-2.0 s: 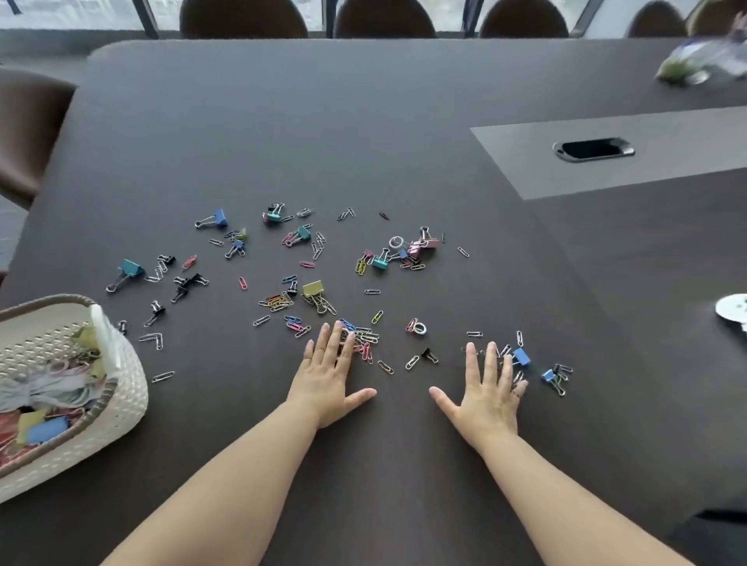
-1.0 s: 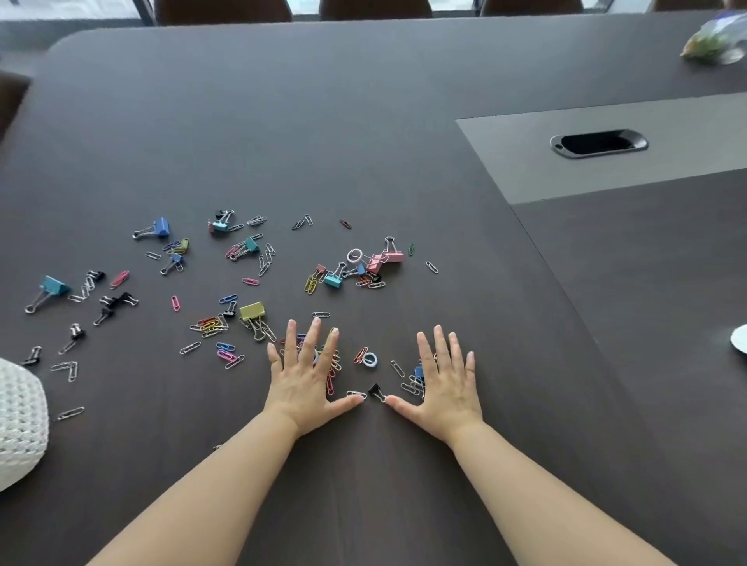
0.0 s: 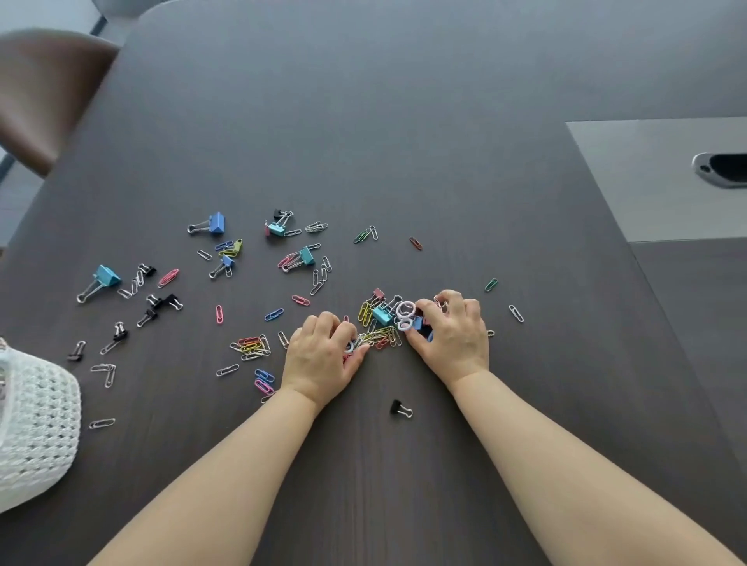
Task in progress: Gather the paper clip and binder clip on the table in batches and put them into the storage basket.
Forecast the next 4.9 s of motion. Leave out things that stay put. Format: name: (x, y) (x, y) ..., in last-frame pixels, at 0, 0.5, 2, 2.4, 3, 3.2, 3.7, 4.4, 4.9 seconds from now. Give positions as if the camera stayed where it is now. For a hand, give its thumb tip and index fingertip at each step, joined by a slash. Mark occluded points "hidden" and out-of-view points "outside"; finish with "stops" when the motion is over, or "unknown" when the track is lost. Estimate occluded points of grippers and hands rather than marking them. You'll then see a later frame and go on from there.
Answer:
bunch of clips with yellow binder clip: (338, 341) (327, 379) outside hidden hidden hidden hidden hidden hidden
bunch of clips with pink binder clip: (427, 323) (418, 361) outside hidden hidden hidden hidden hidden hidden
bunch of clips with orange binder clip: hidden hidden (299, 403) (299, 403) (299, 403) (299, 403) (299, 403) (313, 341) (308, 338)
left hand: (363, 343)/(347, 340) (342, 381)/(324, 386) outside outside outside/(13, 553) outside/(67, 530) (286, 488)/(242, 408) (331, 347)/(304, 287) (345, 400)/(316, 321)
right hand: (407, 331)/(422, 313) (401, 366)/(419, 373) outside outside (203, 494)/(229, 427) (266, 510)/(294, 440) (356, 471)/(420, 403) (414, 327)/(474, 274) (354, 392)/(397, 305)

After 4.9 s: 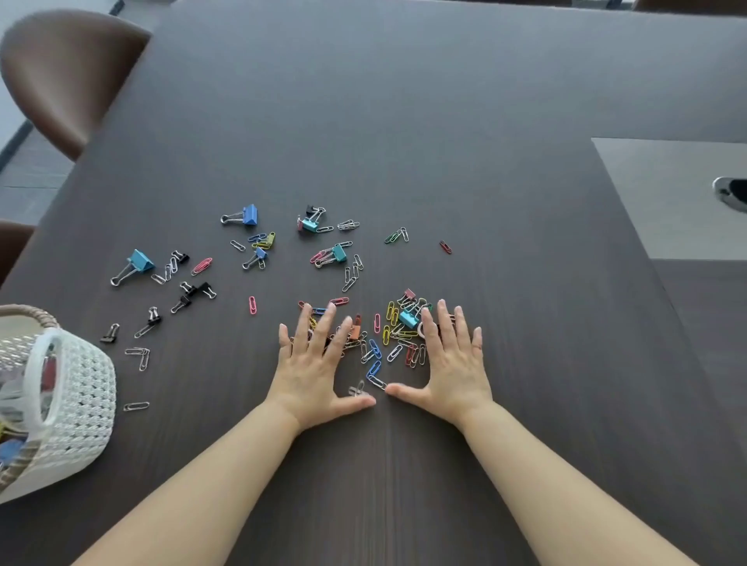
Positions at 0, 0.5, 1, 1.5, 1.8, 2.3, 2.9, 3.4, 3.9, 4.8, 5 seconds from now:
white woven storage basket: (51, 399) (51, 399) (51, 399) (51, 399) (51, 399) (51, 399) (46, 393) outside outside stops
bunch of clips with teal binder clip and ring: (412, 321) (400, 323) (404, 338) (266, 333) (45, 356) outside outside hidden hidden hidden hidden
bunch of clips with orange binder clip: (341, 334) (342, 331) (333, 348) (100, 379) outside hidden hidden hidden hidden hidden hidden
left hand: (378, 397)/(349, 317) (347, 334)/(336, 324) (345, 350)/(322, 359) (111, 376)/(81, 395) outside outside outside outside outside/(92, 538) (233, 350)/(168, 308) (242, 332)/(203, 290)
right hand: (387, 389)/(431, 306) (386, 329)/(403, 310) (386, 338)/(411, 326) (230, 353)/(274, 328) outside/(41, 353) outside outside outside (261, 495)/(274, 423) (277, 374)/(332, 305) (283, 335)/(317, 289)

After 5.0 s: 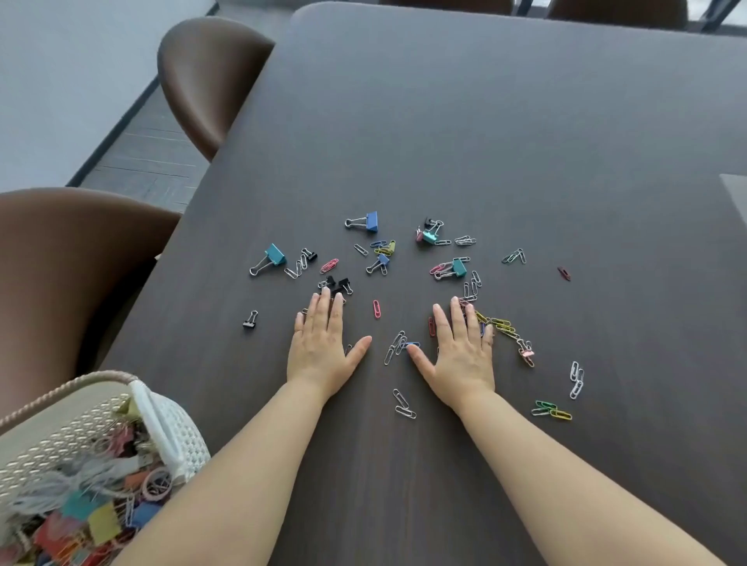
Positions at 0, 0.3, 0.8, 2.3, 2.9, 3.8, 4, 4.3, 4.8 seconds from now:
bunch of paper clips and small black binder clips: (336, 287) (340, 290) (340, 290) (390, 291) (360, 370) outside hidden hidden hidden
bunch of paper clips with teal binder clip: (453, 270) (453, 270) (453, 270) (454, 294) (443, 336) (66, 504) hidden hidden hidden
left hand: (372, 334)/(333, 290) (372, 403)/(335, 335) (392, 403)/(349, 328) (398, 290)/(379, 292) (377, 358)/(358, 368) outside outside (92, 512)/(79, 476) (360, 544)/(326, 451)
right hand: (408, 342)/(438, 302) (397, 421)/(426, 347) (491, 406)/(558, 364) (446, 288)/(463, 294) (438, 354)/(462, 355) (15, 547)/(40, 461) outside/(24, 443) (238, 431)/(257, 360) (468, 480)/(498, 429)

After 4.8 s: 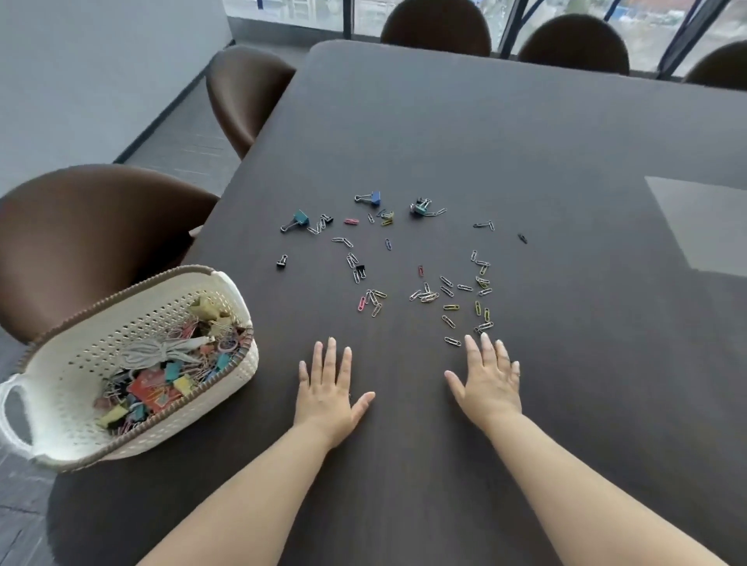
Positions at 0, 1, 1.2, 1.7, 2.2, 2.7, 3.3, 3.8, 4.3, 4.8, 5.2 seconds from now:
bunch of clips with large blue binder clip: (372, 200) (372, 200) (372, 200) (372, 200) (384, 234) (381, 261) (384, 270) (387, 288) (385, 293) (331, 284) (151, 351)
bunch of clips with teal and black binder clips: (420, 208) (420, 208) (420, 208) (419, 211) (443, 260) (440, 270) (439, 282) (438, 282) (442, 283) (415, 259) (194, 288)
left hand: (370, 392)/(343, 344) (403, 248)/(373, 211) (401, 245)/(378, 210) (394, 239)/(369, 205) (403, 250)/(394, 235) (408, 287)/(394, 253) (414, 286)/(394, 252) (405, 277)/(391, 274) (400, 280)/(381, 283) (348, 266)/(323, 276) (155, 340)/(138, 321)
right hand: (448, 367)/(470, 333) (452, 246)/(497, 216) (455, 241)/(495, 216) (408, 211)/(412, 188) (434, 252)/(426, 237) (428, 276)/(432, 248) (426, 285)/(440, 247) (427, 270)/(442, 274) (435, 272)/(450, 285) (401, 244)/(423, 258) (156, 279)/(191, 294)

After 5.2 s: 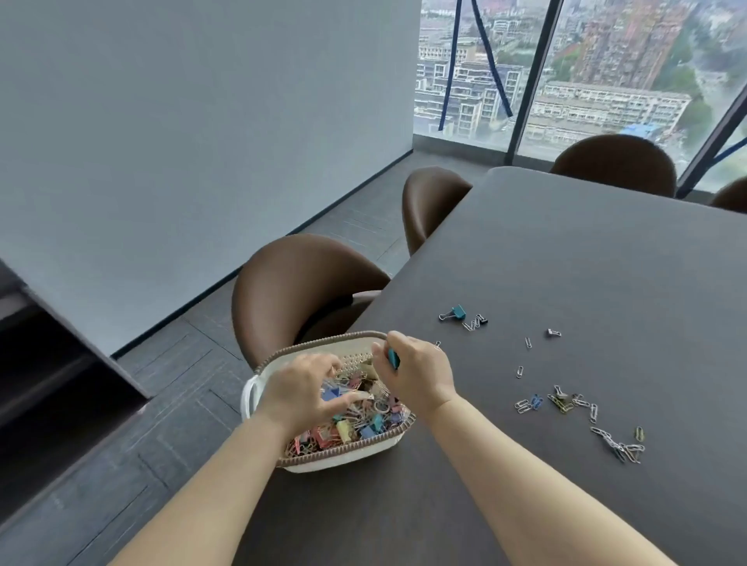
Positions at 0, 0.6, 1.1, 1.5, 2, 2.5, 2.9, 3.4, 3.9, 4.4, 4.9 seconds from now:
bunch of clips with large blue binder clip: (331, 391) (305, 406) (285, 417) stops
bunch of clips with teal and black binder clips: (393, 357) (366, 377) hidden hidden hidden hidden hidden hidden hidden hidden hidden
bunch of clips with large teal binder clip: (456, 314) (456, 314) (456, 314) (456, 314) (456, 314) (456, 314) (465, 312) (496, 358) (504, 386) (496, 393) (422, 355)
bunch of paper clips with small binder clips: (565, 400) (565, 400) (565, 400) (565, 400) (565, 400) (561, 385) (537, 352) (541, 372) (564, 411) (573, 421) (523, 371)
left hand: (358, 388)/(342, 367) (309, 390)/(316, 384) (383, 397)/(384, 363) (494, 463)/(480, 410) (496, 401)/(460, 357) (491, 358)/(462, 324) (492, 336)/(472, 304) (505, 368)/(497, 364) (519, 388)/(505, 379) (504, 408)/(490, 391) (455, 355)/(427, 344)
right hand: (376, 344)/(392, 362) (357, 367)/(362, 364) (455, 371)/(468, 339) (577, 472)/(603, 440) (569, 441)/(633, 420) (517, 379)/(557, 347) (510, 349)/(526, 315) (542, 372)/(526, 355) (555, 405)/(564, 408) (560, 426)/(585, 424) (503, 354)/(523, 375)

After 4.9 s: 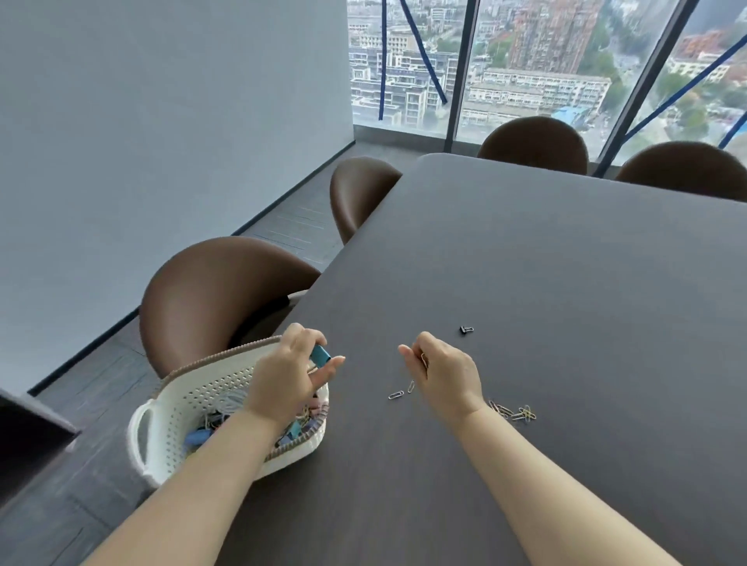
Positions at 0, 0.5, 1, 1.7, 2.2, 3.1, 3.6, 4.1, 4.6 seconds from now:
bunch of paper clips with small binder clips: (423, 359) (268, 381) hidden hidden hidden hidden hidden hidden hidden
small bunch of silver paper clips: hidden (423, 374) (423, 374) (423, 374) (425, 362) (427, 386) (420, 395) (421, 398) (393, 383)
bunch of paper clips with black binder clip: hidden (491, 407) (491, 407) (491, 407) (472, 348) (491, 402) (492, 409) (492, 404) (468, 392)
left hand: (344, 353)/(322, 344) (205, 412)/(195, 414) (261, 390)/(257, 357) (436, 405)/(418, 364) (446, 345)/(439, 322) (440, 384)/(430, 370) (442, 384)/(422, 388) (444, 385)/(421, 391) (418, 373)/(394, 383)
right hand: (401, 344)/(421, 364) (246, 370)/(261, 372) (318, 366)/(332, 329) (480, 418)/(522, 393) (455, 345)/(467, 318) (479, 406)/(494, 388) (482, 398)/(500, 415) (492, 390)/(500, 413) (461, 389)/(472, 407)

